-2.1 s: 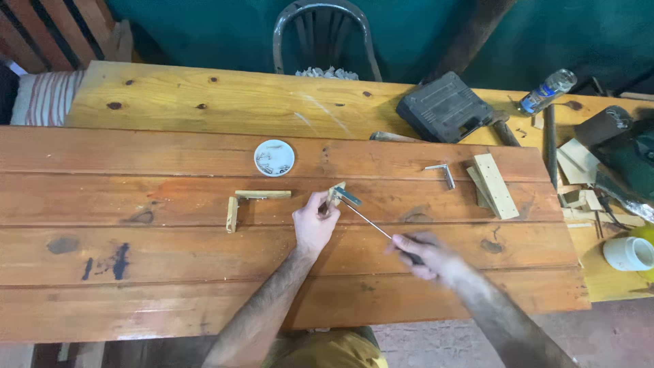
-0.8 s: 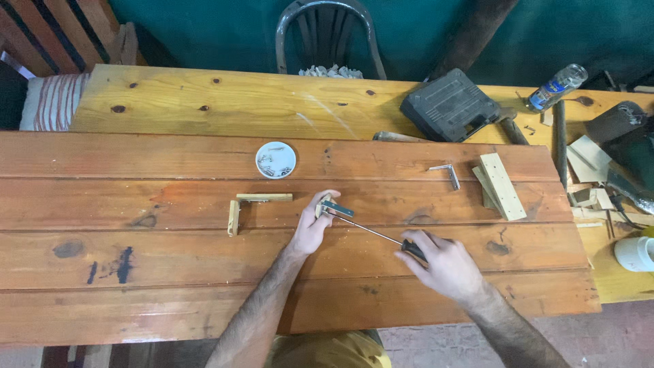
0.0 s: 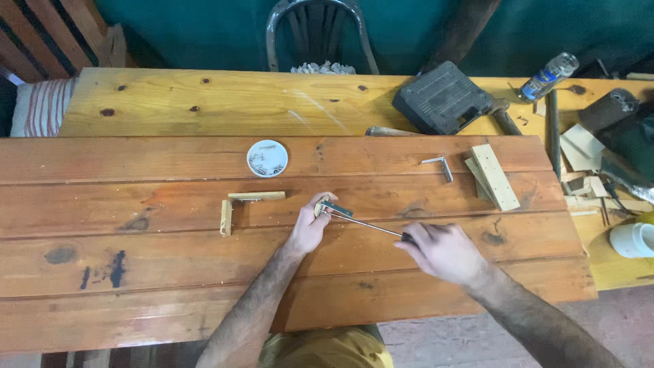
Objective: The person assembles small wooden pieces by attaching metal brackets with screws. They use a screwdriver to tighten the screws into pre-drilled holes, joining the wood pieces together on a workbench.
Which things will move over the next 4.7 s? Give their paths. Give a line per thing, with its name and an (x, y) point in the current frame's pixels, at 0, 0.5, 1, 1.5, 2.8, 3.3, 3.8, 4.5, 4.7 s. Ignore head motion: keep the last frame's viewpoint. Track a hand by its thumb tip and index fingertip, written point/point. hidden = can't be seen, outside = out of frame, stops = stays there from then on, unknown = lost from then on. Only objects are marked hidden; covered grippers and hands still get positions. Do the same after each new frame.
screwdriver with black and green handle: (384, 231) (378, 235) (381, 233) (382, 240) (373, 240) (379, 239) (381, 237) (374, 226) (370, 230)
short wooden block with metal bracket: (322, 206) (324, 207) (323, 207) (324, 207) (321, 210) (323, 208) (319, 205) (308, 205) (308, 207)
left hand: (326, 217)/(336, 200) (327, 214)/(337, 199) (327, 215)/(337, 200) (326, 217)/(339, 201) (326, 221)/(337, 206) (323, 217)/(337, 207) (325, 215)/(337, 200) (301, 189)/(329, 187) (303, 193)/(323, 186)
right hand: (402, 241)/(409, 238) (396, 248)/(405, 254) (403, 246)/(406, 240) (399, 261)/(402, 254) (388, 262)/(380, 241) (394, 242)/(383, 244) (388, 236)/(379, 242) (387, 240)/(380, 229) (383, 241)/(376, 234)

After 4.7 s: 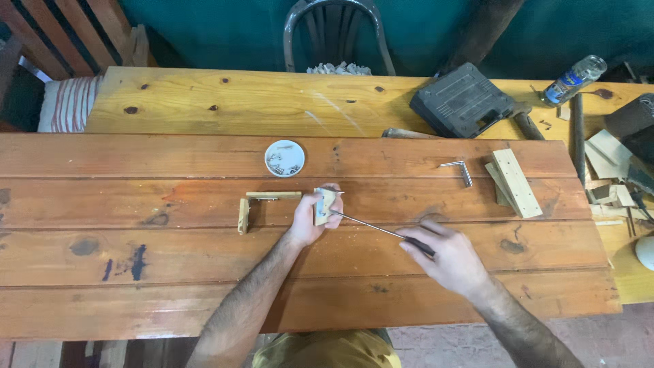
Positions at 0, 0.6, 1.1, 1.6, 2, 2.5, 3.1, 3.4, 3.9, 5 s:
screwdriver with black and green handle: (388, 232) (381, 232) (377, 231) (375, 230) (376, 238) (384, 240) (386, 241) (380, 239) (385, 248) (383, 246)
left hand: (320, 193)/(339, 186) (320, 191)/(334, 187) (323, 195)/(337, 189) (325, 193)/(336, 189) (333, 196)/(336, 196) (332, 197)/(339, 195) (334, 198)/(339, 196) (333, 200)/(335, 198) (337, 208)/(339, 205) (336, 202)/(337, 201)
right hand: (402, 243)/(395, 236) (410, 241)/(398, 240) (401, 236)/(395, 240) (402, 232)/(396, 237) (413, 247)/(386, 241) (407, 259)/(400, 239) (400, 242)/(403, 248) (419, 254)/(396, 245) (403, 254)/(388, 246) (399, 251)/(384, 245)

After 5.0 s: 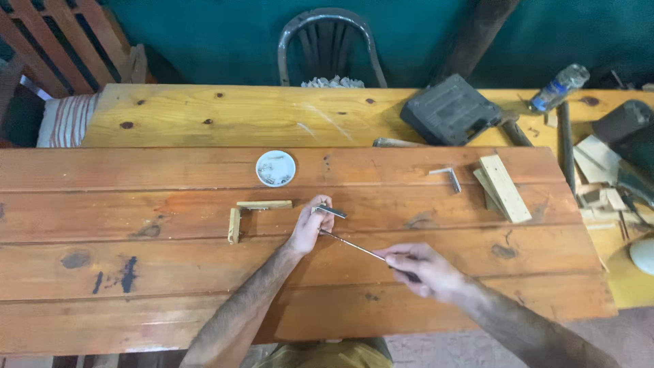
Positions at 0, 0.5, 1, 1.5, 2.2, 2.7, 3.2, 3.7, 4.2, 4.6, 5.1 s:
screwdriver with black and green handle: (374, 255) (368, 251) (372, 252) (377, 254) (381, 212) (370, 212) (355, 227) (355, 227) (369, 229) (392, 225) (454, 213)
short wooden block with metal bracket: (319, 215) (316, 217) (319, 217) (321, 217) (316, 219) (317, 226) (317, 228) (322, 227) (337, 225) (356, 226) (408, 235)
left hand: (327, 212)/(328, 211) (324, 206)/(326, 209) (326, 209)/(331, 210) (327, 212)/(333, 211) (309, 204)/(327, 195) (305, 205)/(332, 207) (313, 203)/(334, 209) (325, 207)/(338, 205) (327, 207)/(337, 204) (343, 212)/(349, 207) (403, 218)/(408, 212)
right hand: (389, 260)/(375, 254) (412, 267)/(376, 256) (386, 260)/(379, 257) (392, 261)/(382, 252) (396, 229)/(392, 218) (382, 227)/(379, 210) (339, 220)/(330, 214) (358, 220)/(358, 205) (379, 244)/(381, 230) (400, 246)/(403, 239) (449, 238)/(456, 233)

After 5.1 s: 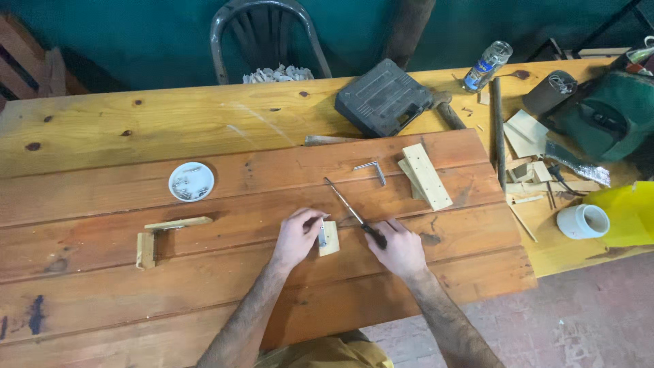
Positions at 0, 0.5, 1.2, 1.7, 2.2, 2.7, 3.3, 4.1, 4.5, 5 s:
screwdriver with black and green handle: (357, 216) (376, 237) stops
short wooden block with metal bracket: (328, 237) (341, 240) (336, 244) (332, 247) (332, 247) (323, 243) (322, 252) (327, 249) (317, 252) (284, 261)
long wooden plank with drilled holes: (427, 177) (427, 177) (430, 175) (367, 193) (340, 184) (329, 201) (335, 192) (335, 193) (326, 198) (303, 219)
left hand: (322, 222)/(326, 215) (332, 225)/(336, 219) (362, 209)/(376, 198) (362, 204)/(357, 182) (307, 229)/(308, 214) (311, 225)/(314, 214) (316, 224)/(319, 213) (318, 226)/(320, 214) (307, 230)/(311, 217) (279, 238)/(283, 231)
right hand: (368, 237)/(375, 232) (416, 206)/(420, 196) (432, 197)/(458, 173) (374, 204)/(372, 200) (340, 199)/(340, 181) (330, 215)/(325, 194) (326, 210)/(324, 201) (323, 210)/(326, 203) (313, 214)/(317, 207) (309, 226)/(311, 211)

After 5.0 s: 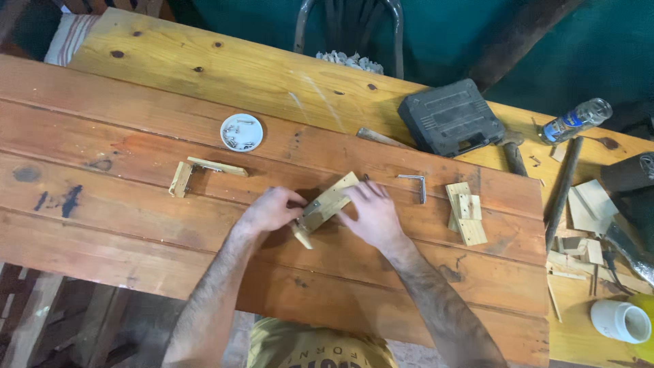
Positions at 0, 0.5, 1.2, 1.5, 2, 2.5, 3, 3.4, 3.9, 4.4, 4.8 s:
short wooden block with metal bracket: (301, 235) (279, 221) (277, 215) (275, 211) (275, 215) (275, 216) (273, 218) (268, 219) stops
long wooden plank with drilled holes: (330, 201) (311, 215) (309, 215) (308, 215) (308, 215) (309, 214) (310, 215) stops
left hand: (302, 212)/(308, 206) (296, 204)/(303, 202) (295, 234)/(282, 186) (287, 226)/(284, 193) (289, 232)/(284, 192) (287, 232)/(285, 192) (289, 236)/(283, 188) (292, 235)/(283, 190) (290, 229)/(279, 199) stops
right hand: (336, 209)/(343, 195) (318, 226)/(313, 210) (317, 226)/(313, 209) (317, 226)/(311, 207) (317, 227)/(309, 207) (315, 226)/(311, 211) (315, 223)/(310, 195) (281, 167)/(279, 147) (249, 128)/(249, 124) (250, 125)/(251, 123) (254, 126)/(254, 124)

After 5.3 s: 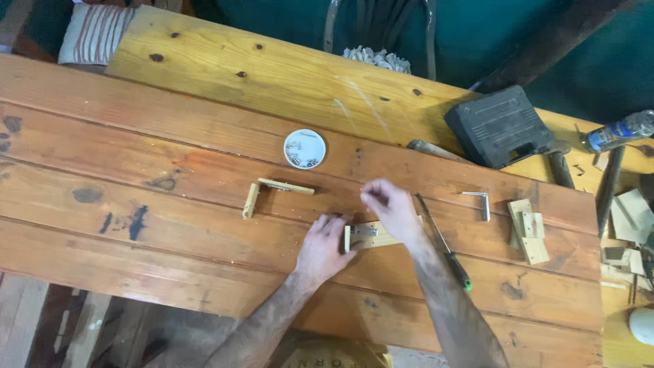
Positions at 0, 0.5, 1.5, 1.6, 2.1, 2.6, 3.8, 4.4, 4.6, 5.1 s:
left hand: (357, 250)/(351, 223) (351, 236)/(353, 217) stops
right hand: (365, 197)/(363, 194) (376, 233)/(375, 233) (388, 221)/(384, 217) (388, 222)/(383, 217) (387, 223)/(383, 218) (378, 221)/(373, 216) (365, 235)/(363, 229) stops

